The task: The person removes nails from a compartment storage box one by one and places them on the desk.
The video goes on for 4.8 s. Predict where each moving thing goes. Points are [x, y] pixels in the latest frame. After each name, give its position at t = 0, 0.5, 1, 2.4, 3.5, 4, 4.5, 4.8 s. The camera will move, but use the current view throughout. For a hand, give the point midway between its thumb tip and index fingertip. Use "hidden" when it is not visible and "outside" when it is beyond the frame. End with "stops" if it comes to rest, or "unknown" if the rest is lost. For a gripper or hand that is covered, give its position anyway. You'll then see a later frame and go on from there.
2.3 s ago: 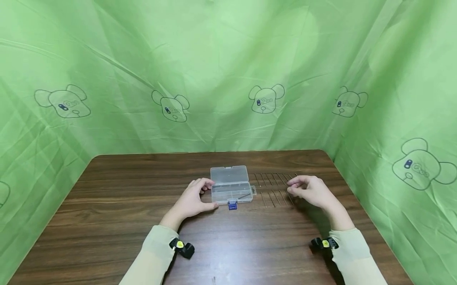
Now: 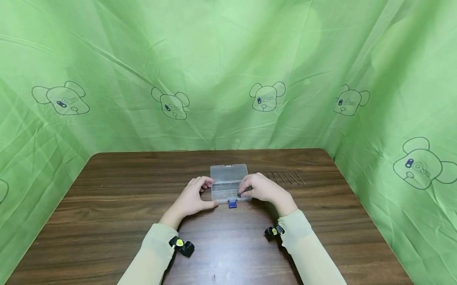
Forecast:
thin dark metal nail: hidden hidden [240, 196] [250, 180] [293, 183] [295, 192] stops
right hand: [238, 197] [239, 197] [238, 198] [250, 182] [296, 185] [296, 192] stops

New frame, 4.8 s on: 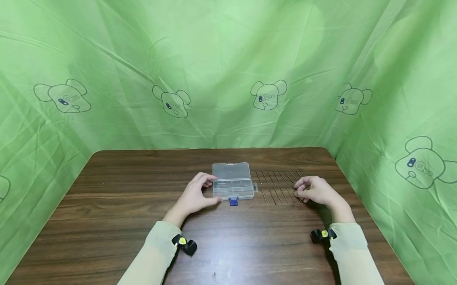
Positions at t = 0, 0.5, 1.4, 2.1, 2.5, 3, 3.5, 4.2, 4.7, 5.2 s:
right hand: [295, 193] [294, 193] [298, 189] [290, 182] [269, 175] [244, 181] [239, 193] stops

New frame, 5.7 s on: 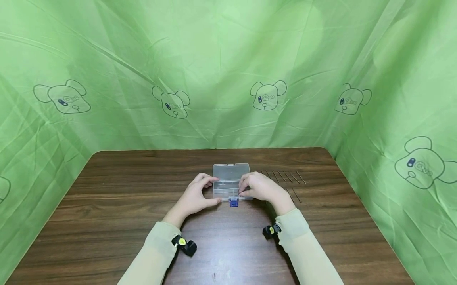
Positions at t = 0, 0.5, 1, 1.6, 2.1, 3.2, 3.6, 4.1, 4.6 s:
thin dark metal nail: hidden [240, 192] [239, 191] [241, 186] [259, 175] [298, 182] [301, 191] [301, 192] hidden
right hand: [239, 196] [239, 196] [239, 194] [241, 189] [260, 177] [300, 186] [302, 194] [303, 194] unknown

